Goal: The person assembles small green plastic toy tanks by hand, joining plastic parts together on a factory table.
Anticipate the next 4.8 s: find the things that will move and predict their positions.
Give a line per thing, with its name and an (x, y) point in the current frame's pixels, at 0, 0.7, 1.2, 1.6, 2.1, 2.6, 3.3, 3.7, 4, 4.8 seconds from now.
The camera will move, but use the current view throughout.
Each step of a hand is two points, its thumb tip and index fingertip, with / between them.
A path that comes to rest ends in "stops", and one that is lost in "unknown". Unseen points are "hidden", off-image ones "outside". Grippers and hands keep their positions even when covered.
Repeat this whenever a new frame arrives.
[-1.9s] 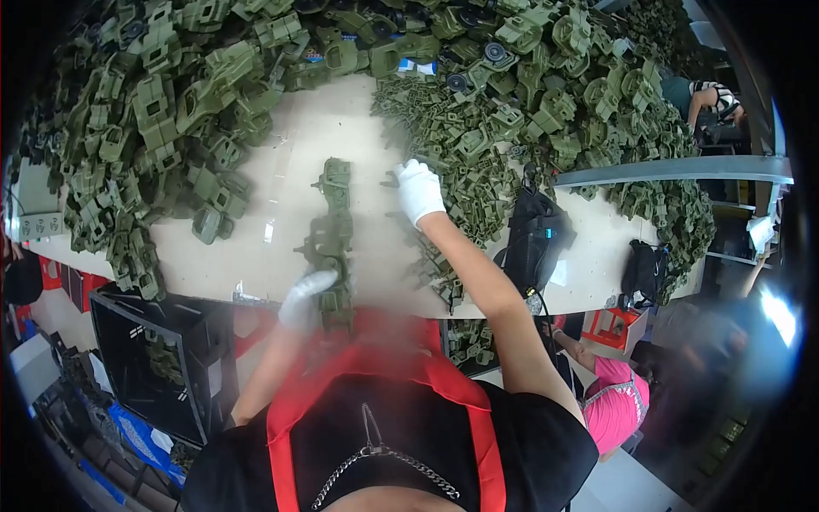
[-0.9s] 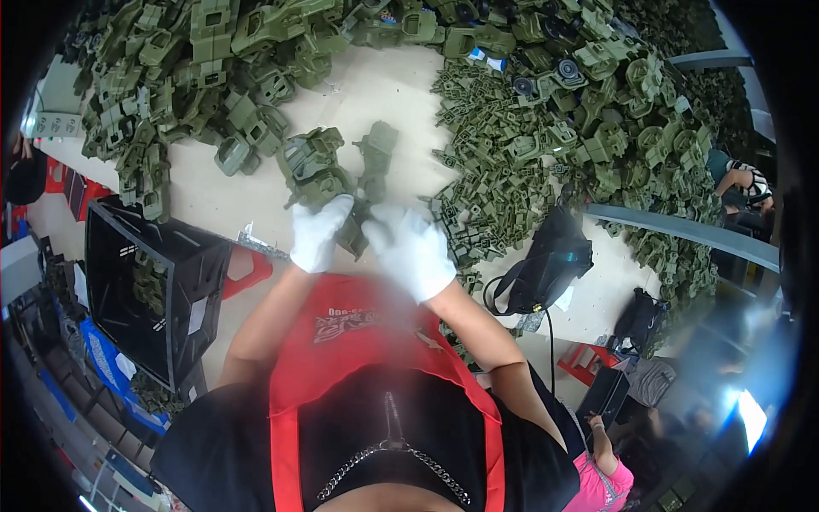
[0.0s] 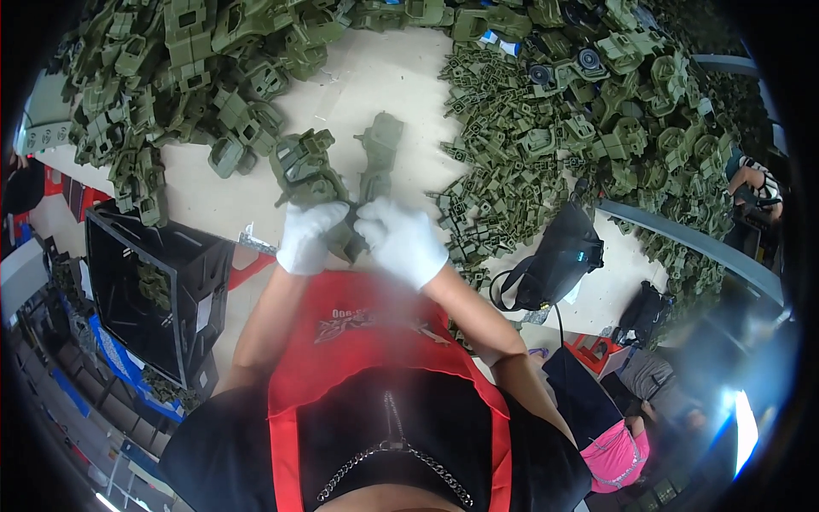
green toy tank body half: (319, 189) (317, 210) (321, 201) (295, 189) (371, 283) (382, 295) (381, 290) (391, 274) (394, 291) (390, 258)
green toy tank body half: (379, 156) (349, 225) (347, 213) (314, 187) (384, 275) (395, 289) (392, 281) (403, 267) (404, 284) (402, 251)
left hand: (333, 201)/(336, 180) (297, 221)/(337, 177) (342, 211)/(366, 173) (314, 205)/(325, 160) (359, 292)/(341, 210) (392, 327)/(380, 278) (395, 321)/(387, 278) (401, 300)/(389, 234) (400, 313)/(396, 250) (398, 283)/(401, 242)
right hand: (361, 228)/(366, 213) (383, 227)/(374, 202) (372, 209)/(368, 162) (350, 262)/(408, 195) (400, 300)/(393, 247) (388, 325)/(398, 283) (390, 299)/(394, 255) (407, 290)/(403, 236) (400, 310)/(402, 248) (399, 271)/(397, 226)

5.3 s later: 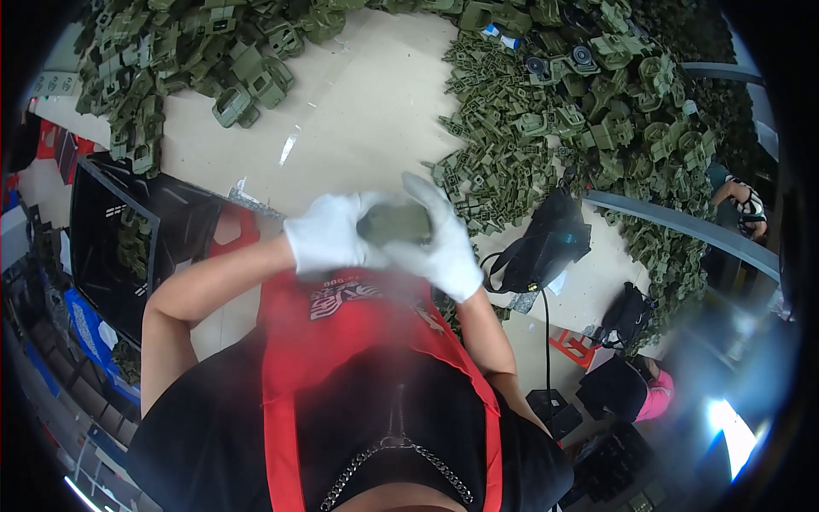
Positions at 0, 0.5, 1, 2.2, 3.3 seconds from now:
green toy tank body half: (384, 229) (377, 241) (373, 249) (404, 177) (625, 265)
green toy tank body half: (398, 219) (389, 230) (376, 237) (419, 174) (629, 263)
left hand: (383, 260)/(385, 207) (386, 265)/(378, 216) (347, 261)/(337, 204) (408, 249)/(387, 148) (482, 221)/(476, 192)
right hand: (391, 243)/(410, 187) (380, 253)/(398, 205) (431, 253)/(431, 225) (396, 235)/(412, 179) (635, 257)/(633, 243)

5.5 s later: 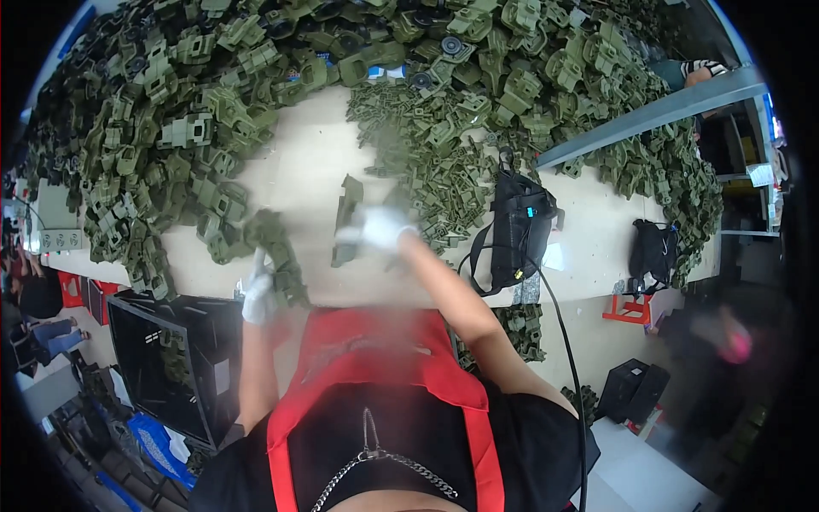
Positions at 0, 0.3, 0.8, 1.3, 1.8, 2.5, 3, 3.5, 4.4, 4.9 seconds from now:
green toy tank body half: (278, 256) (261, 234) (357, 223) (407, 239) (388, 241) (380, 270) (377, 248) (364, 270) (343, 291) (286, 294)
green toy tank body half: (347, 220) (352, 211) (352, 211) (352, 211) (352, 211) (352, 211) (352, 211) (352, 211) (352, 211) (319, 221)
black waist bag: (520, 228) (520, 228) (545, 223) (567, 235) (560, 231) stops
small green plastic tank fitting: hidden hidden hidden (521, 216) (417, 225) hidden hidden hidden hidden hidden
small green plastic tank fitting: hidden hidden hidden hidden hidden (493, 232) (481, 218) (405, 293) (378, 306) hidden
left hand: (274, 279)/(264, 242) (256, 246)/(249, 229) (337, 215)/(350, 192) (410, 223)/(419, 206) (409, 261)/(390, 227) (390, 277)/(392, 256) (376, 239)/(390, 238) (382, 276)/(379, 263) (365, 305)/(360, 281) (269, 288)/(277, 265)
right hand: (347, 229)/(368, 214) (407, 179)/(420, 175) (511, 208)/(516, 201) (515, 226)/(512, 210) (419, 228)/(433, 223) (478, 237)/(490, 228) (475, 221)/(487, 217) (410, 307)/(412, 286) (384, 308)/(384, 299) (322, 211)/(339, 195)

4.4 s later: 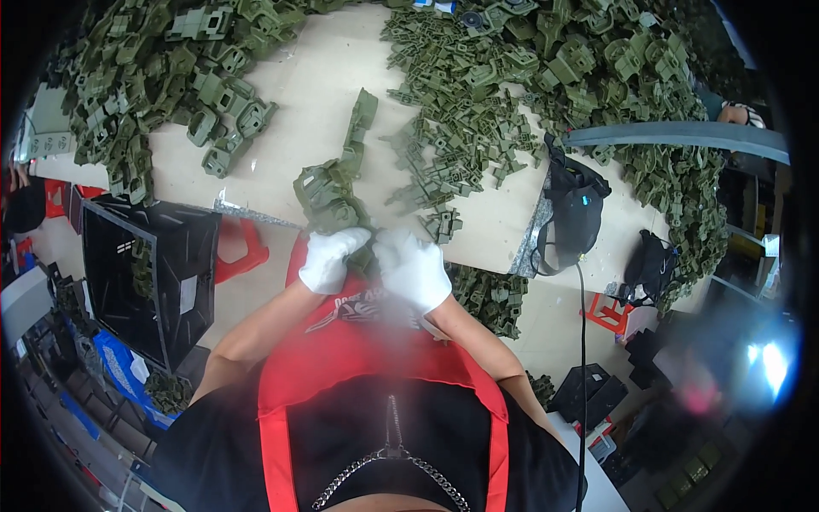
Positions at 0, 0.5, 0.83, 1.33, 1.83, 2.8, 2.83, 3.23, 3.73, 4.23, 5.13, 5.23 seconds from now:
green toy tank body half: (338, 215) (272, 208) (271, 196) (319, 167) (355, 146) (427, 252) (428, 253) (428, 261) (420, 243) (427, 257) stops
green toy tank body half: (358, 132) (327, 138) (326, 147) (343, 166) (377, 141) (452, 246) (452, 246) (451, 257) (440, 233) (441, 244) (440, 241) (436, 240)
left hand: (359, 235)/(359, 208) (255, 197)/(269, 174) (225, 209)/(272, 159) (345, 184)/(340, 137) (355, 146)/(365, 110) (429, 283)/(412, 230) (432, 281)/(414, 231) (422, 291)/(412, 233) (417, 280)/(396, 226) (412, 269)/(407, 201) (431, 283)/(417, 245) (424, 265)/(415, 211)
right hand: (380, 243)/(383, 233) (330, 129)/(353, 116) (334, 135)/(336, 111) (365, 165)/(364, 147) (385, 141)/(389, 115) (441, 277)/(442, 206) (442, 279)/(444, 205) (447, 295)/(441, 219) (443, 245)/(438, 204) (461, 268)/(463, 214) (438, 266)/(448, 223) (452, 252)/(455, 216)

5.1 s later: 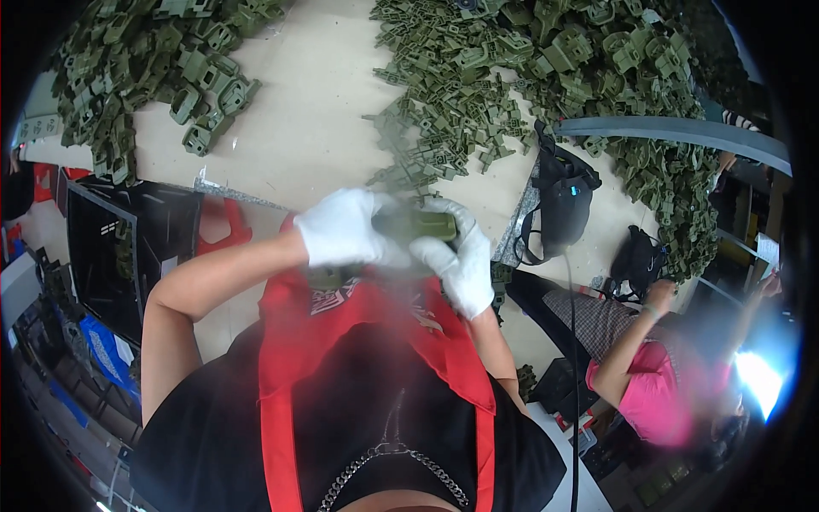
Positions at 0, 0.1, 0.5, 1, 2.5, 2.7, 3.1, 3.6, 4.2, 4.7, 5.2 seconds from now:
green toy tank body half: (403, 232) (400, 236) (391, 243) (377, 229) hidden hidden hidden hidden hidden hidden hidden
green toy tank body half: (417, 221) (414, 220) (398, 231) (389, 220) hidden hidden hidden hidden hidden hidden hidden
green toy tank body half: hidden hidden (229, 112) (229, 112) (229, 112) (237, 95) (305, 85) (344, 109) (366, 124) (338, 111) (374, 151)
green toy tank body half: hidden hidden (220, 106) (220, 106) (220, 106) (227, 90) (290, 89) (324, 121) (289, 133) (321, 90) (321, 90)
small green plastic tank fitting: hidden hidden hidden hidden hidden hidden hidden hidden hidden (438, 121) (408, 105)
left hand: (407, 265)/(396, 226) (402, 246)/(395, 191) (366, 246)/(365, 197) (383, 258)/(379, 200) (319, 137)/(294, 109) (249, 115)/(227, 89) (302, 106)/(306, 100) (334, 144)/(374, 124) (284, 175)/(306, 138) (342, 131)/(349, 112) (380, 161)/(374, 118)
right hand: (417, 248)/(430, 205) (431, 234)/(437, 198) (451, 240)/(469, 205) (382, 248)/(390, 203) (636, 156)/(635, 151) (583, 147)/(588, 142) (314, 159)/(334, 120) (402, 150)/(392, 117) (360, 156)/(362, 141) (428, 129)/(437, 119) (396, 125)/(409, 118)

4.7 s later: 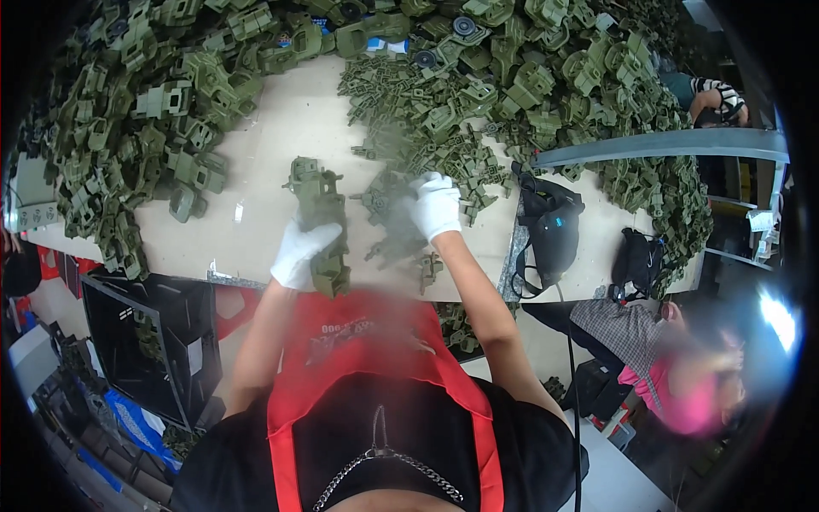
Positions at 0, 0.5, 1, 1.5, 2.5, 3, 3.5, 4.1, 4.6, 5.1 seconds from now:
green toy tank body half: (325, 233) (363, 276) (353, 251) (345, 232) (366, 245) (318, 267) (269, 247) (255, 265) (283, 304) (354, 308)
green toy tank body half: (303, 183) (303, 183) (303, 183) (303, 183) (303, 183) (303, 183) (303, 183) (310, 239) (307, 245) (350, 259)
small green plastic tank fitting: (417, 187) (385, 194) (379, 204) (370, 207) hidden hidden hidden hidden hidden hidden
small green plastic tank fitting: hidden hidden hidden hidden hidden (354, 254) (318, 256) hidden hidden hidden
left hand: (332, 228)/(335, 203) (371, 250)/(358, 209) (375, 253)/(356, 215) (372, 256)/(354, 225) (325, 226)/(339, 220) (335, 250)/(326, 223) (301, 256)/(293, 235) (255, 253)/(284, 220) (312, 261)/(312, 216) (346, 327)/(345, 299)
right hand: (409, 197)/(417, 185) (378, 217)/(389, 204) (379, 222)/(392, 212) (374, 220)/(383, 220) (357, 262)/(353, 245) (365, 265)/(368, 249) (330, 262)/(331, 251) (322, 223)/(315, 198) (313, 245)/(312, 204) (374, 282)/(377, 233)

